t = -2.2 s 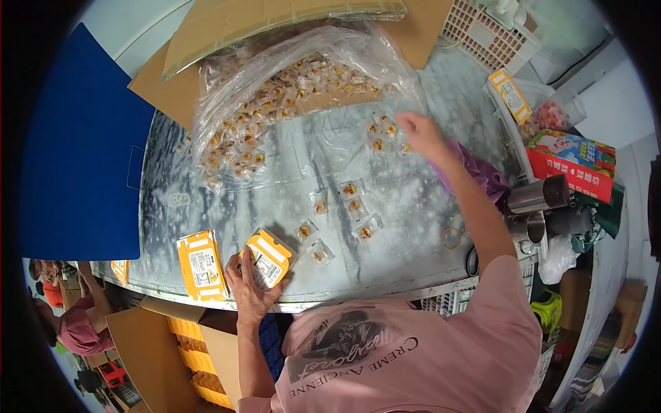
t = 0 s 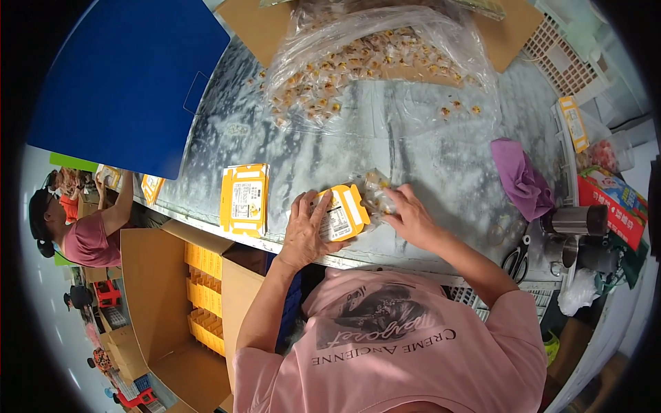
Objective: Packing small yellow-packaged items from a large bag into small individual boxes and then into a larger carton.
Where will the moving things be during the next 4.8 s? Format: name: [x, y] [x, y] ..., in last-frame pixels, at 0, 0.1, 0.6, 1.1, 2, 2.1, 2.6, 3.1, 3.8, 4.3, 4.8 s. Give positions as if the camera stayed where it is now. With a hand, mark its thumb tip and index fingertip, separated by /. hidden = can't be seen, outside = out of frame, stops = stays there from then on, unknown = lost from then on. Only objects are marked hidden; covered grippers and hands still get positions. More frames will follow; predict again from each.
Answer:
small yellow box: [339, 214] [341, 212] [340, 213] [338, 215] [361, 229] [364, 240] [364, 254] [349, 240] [183, 282] [178, 253] [175, 253]
bunch of wrapped candies: [377, 198] [374, 190] [369, 184] [368, 210] hidden hidden hidden hidden hidden hidden hidden
left hand: [342, 245]/[328, 192] [344, 243]/[330, 191] [345, 243]/[328, 192] [342, 242]/[328, 192] [347, 229]/[319, 201] [344, 234]/[331, 212] [344, 242]/[343, 242] [319, 263]/[325, 235] [191, 292]/[173, 281] [183, 253]/[173, 245] [223, 205]/[215, 196]
right hand: [387, 219]/[385, 189] [376, 211]/[371, 193] [370, 183]/[359, 171] [364, 208]/[366, 207] [381, 219]/[385, 184] [384, 220]/[378, 199] [378, 240]/[375, 230] [360, 204]/[347, 204] [220, 235]/[230, 236] [281, 214]/[285, 212] [277, 233]/[263, 208]

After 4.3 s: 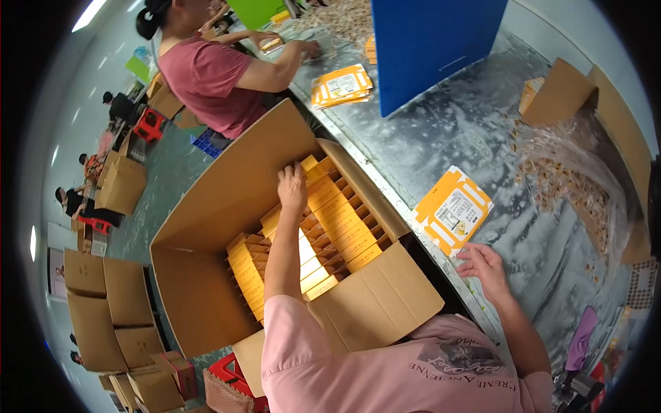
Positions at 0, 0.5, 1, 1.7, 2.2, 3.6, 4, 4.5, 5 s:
small yellow box: [453, 211] [453, 211] [468, 212] [491, 333] [496, 324] [486, 286] [503, 296] [505, 282] [494, 269]
bunch of wrapped candies: hidden hidden hidden hidden hidden hidden [538, 199] [542, 280] [535, 278]
left hand: [302, 179]/[298, 163] [417, 188]/[416, 174] [450, 187]/[445, 180] [506, 295]/[499, 297] [501, 325]/[484, 317] [479, 272]/[473, 265] [479, 310]/[495, 269] [486, 302]/[517, 266] [477, 293]/[502, 254]
right hand: [473, 249]/[466, 246] [442, 255]/[449, 225] [469, 241]/[481, 217] [518, 312]/[507, 309] [520, 296]/[515, 293] [535, 248]/[540, 233] [520, 214]/[525, 195] [564, 300]/[568, 290] [539, 296]/[542, 278]

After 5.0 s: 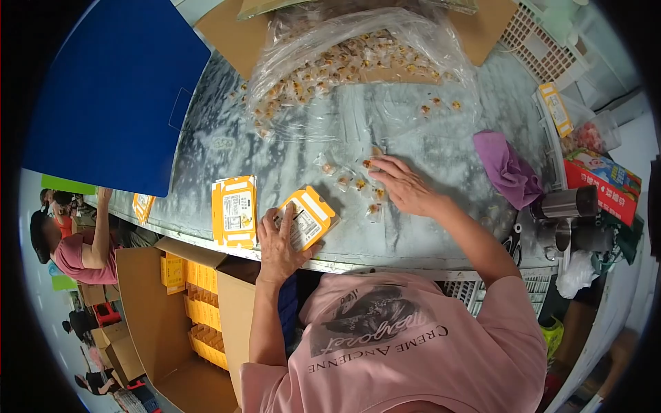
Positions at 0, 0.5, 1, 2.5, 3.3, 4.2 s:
small yellow box: [304, 219] [304, 220] [303, 219] [304, 220] [337, 226] [321, 222]
bunch of wrapped candies: [362, 183] [357, 182] [357, 182] [379, 214] [372, 215] [353, 195]
left hand: [314, 247]/[290, 205] [315, 246]/[290, 206] [313, 247]/[289, 205] [319, 246]/[292, 206] [338, 256]/[333, 207] [324, 253]/[314, 204]
right hand: [391, 188]/[373, 173] [402, 202]/[391, 185] [392, 201]/[376, 191] [346, 217]/[335, 184] [372, 236]/[368, 191] [357, 218]/[354, 195]

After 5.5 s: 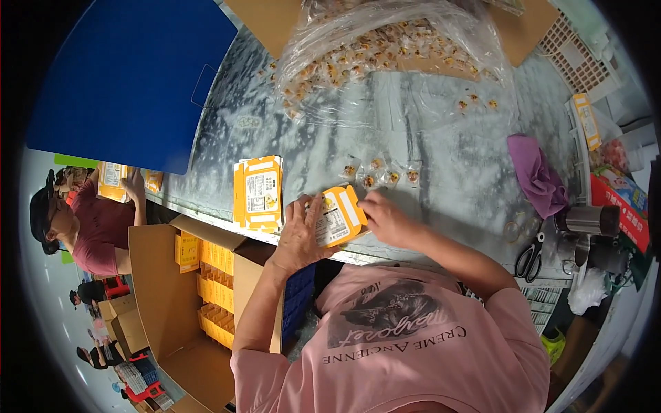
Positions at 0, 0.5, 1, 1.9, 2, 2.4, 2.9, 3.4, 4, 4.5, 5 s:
small yellow box: [335, 216] [328, 200] [338, 204] [342, 204] [344, 203] [342, 203] [344, 201] [364, 191] [374, 248] [371, 238] [300, 279]
bunch of wrapped candies: [377, 178] [368, 177] [394, 180] [404, 202] [389, 200] [365, 175] hidden hidden hidden hidden hidden
left hand: [335, 250]/[320, 194] [333, 229]/[310, 179] [339, 235]/[322, 181] [341, 233]/[328, 180] [342, 233]/[328, 179] [340, 233]/[327, 180] [346, 230]/[328, 179] [379, 221]/[324, 187] [352, 232]/[356, 238] [344, 229]/[345, 216] [282, 289]/[273, 270]
right hand: [367, 220]/[357, 201] [363, 184]/[350, 172] [421, 219]/[415, 173] [407, 213]/[412, 186] [393, 207]/[393, 183] [379, 180]/[372, 165] [373, 185]/[366, 180] [385, 208]/[406, 168] [394, 225]/[389, 221] [394, 228]/[396, 201] [296, 221]/[293, 255]

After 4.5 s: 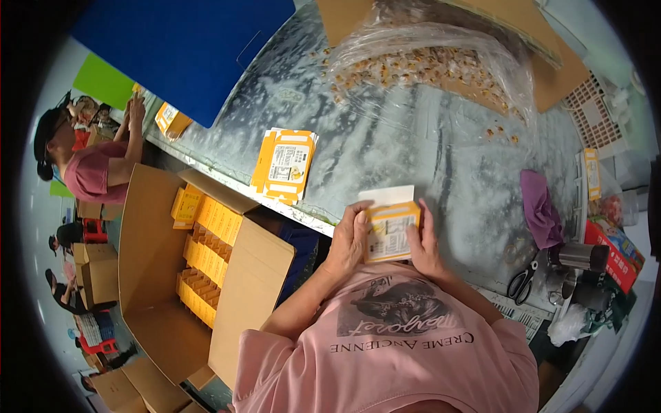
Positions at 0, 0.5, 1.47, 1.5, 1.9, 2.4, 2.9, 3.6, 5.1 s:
small yellow box: [390, 229] [322, 250] [180, 211] [178, 208] [177, 209] [177, 209] [177, 209] [177, 209] hidden
small yellow box: [286, 164] [286, 164] [286, 164] [286, 164] [286, 164] [291, 165] [357, 247] [343, 223] [346, 214]
left hand: [366, 215]/[367, 205] [299, 257]/[303, 231] [194, 207]/[176, 200] [192, 205]/[174, 199] [273, 167]/[267, 165] [271, 154]/[266, 154] [328, 212]/[327, 215] [327, 226]/[321, 231] [316, 212]/[315, 209]
right hand: [410, 226]/[417, 202] [324, 196]/[308, 230] [299, 198]/[292, 171] [298, 202]/[292, 172] [294, 202]/[292, 170] [318, 163]/[315, 133] [374, 198]/[365, 203] [382, 190]/[373, 173] [411, 151]/[418, 130]

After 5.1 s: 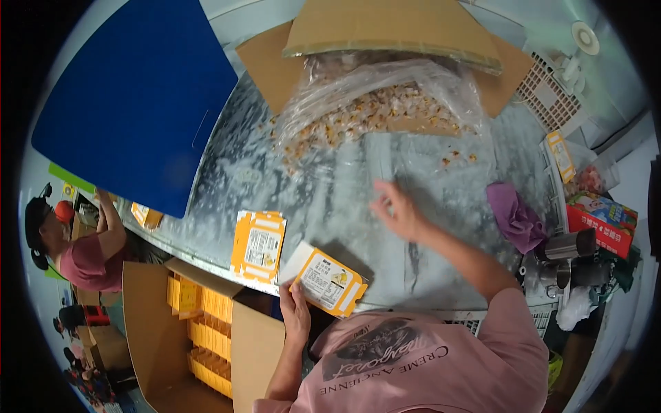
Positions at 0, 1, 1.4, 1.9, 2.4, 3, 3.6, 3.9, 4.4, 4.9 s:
small yellow box: [327, 280] [344, 288] [340, 294] [333, 296] [334, 294] [335, 295] [337, 290] [344, 280] [351, 277] [348, 275]
bunch of wrapped candies: hidden [372, 218] [372, 218] [375, 225] [390, 238] [390, 263] [395, 265] [388, 269] [385, 268] [381, 262]
left hand: [299, 284]/[298, 280] [345, 323]/[354, 263] [345, 324]/[337, 266] [345, 325]/[319, 275] [350, 320]/[319, 273] [353, 321]/[322, 274] [352, 316]/[321, 268] [359, 307]/[326, 260] [361, 304]/[336, 253] [359, 302]/[334, 254]
right hand: [374, 207]/[376, 184] [419, 211]/[413, 197] [424, 239]/[430, 215] [397, 255]/[404, 239] [370, 257]/[377, 228] [349, 227]/[349, 198] [378, 294]/[371, 259] [385, 296]/[379, 249] [382, 293]/[376, 247] [378, 275]/[377, 255]

